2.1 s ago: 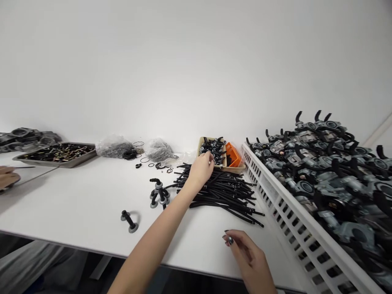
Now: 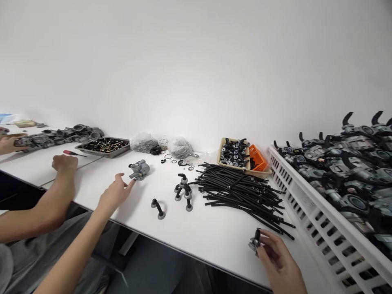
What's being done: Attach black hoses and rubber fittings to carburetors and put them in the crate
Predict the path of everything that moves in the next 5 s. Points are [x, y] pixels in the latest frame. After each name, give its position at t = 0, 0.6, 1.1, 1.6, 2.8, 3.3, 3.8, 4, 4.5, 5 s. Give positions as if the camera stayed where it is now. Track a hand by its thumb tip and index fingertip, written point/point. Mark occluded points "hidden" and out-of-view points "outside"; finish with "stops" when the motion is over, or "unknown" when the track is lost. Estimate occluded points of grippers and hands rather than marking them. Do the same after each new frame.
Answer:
grey metal carburetor: [140, 170] [137, 170] [199, 254] [244, 237] [252, 230] stops
metal cap with curved black rubber fitting: [255, 241] [253, 241] [253, 239] [260, 237] [278, 225] [279, 225] stops
left hand: [136, 178]/[125, 174] [135, 169]/[131, 179] [194, 228]/[181, 247] [250, 223]/[235, 231] [260, 244]/[249, 206] stops
right hand: [259, 241]/[258, 231] [256, 242]/[253, 232] [257, 240]/[253, 233] [263, 235]/[260, 231] [278, 227]/[275, 220] [275, 227]/[275, 220] [276, 227]/[276, 221] [275, 227]/[276, 222] [274, 224]/[272, 223] [276, 224]/[272, 225]

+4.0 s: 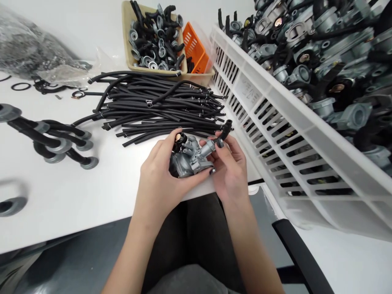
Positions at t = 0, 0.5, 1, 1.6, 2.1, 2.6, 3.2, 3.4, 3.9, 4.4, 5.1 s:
right hand: [216, 142]/[218, 134] [215, 140]/[212, 138] [217, 139]/[212, 141] [219, 142]/[214, 142] [217, 139]/[216, 146] [218, 143]/[217, 141] [216, 142]/[216, 143] [213, 142]/[216, 144] [216, 146]/[207, 134] [210, 144]/[205, 139] [206, 143]/[205, 136]

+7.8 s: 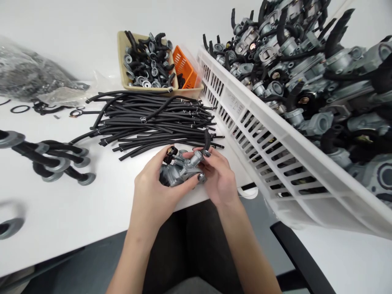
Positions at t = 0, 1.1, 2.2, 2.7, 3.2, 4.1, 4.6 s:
right hand: [205, 152]/[198, 152] [196, 155]/[195, 151] [203, 155]/[206, 158] [198, 157]/[199, 154] [196, 156]/[197, 152] [204, 154]/[204, 159] [202, 152]/[193, 150]

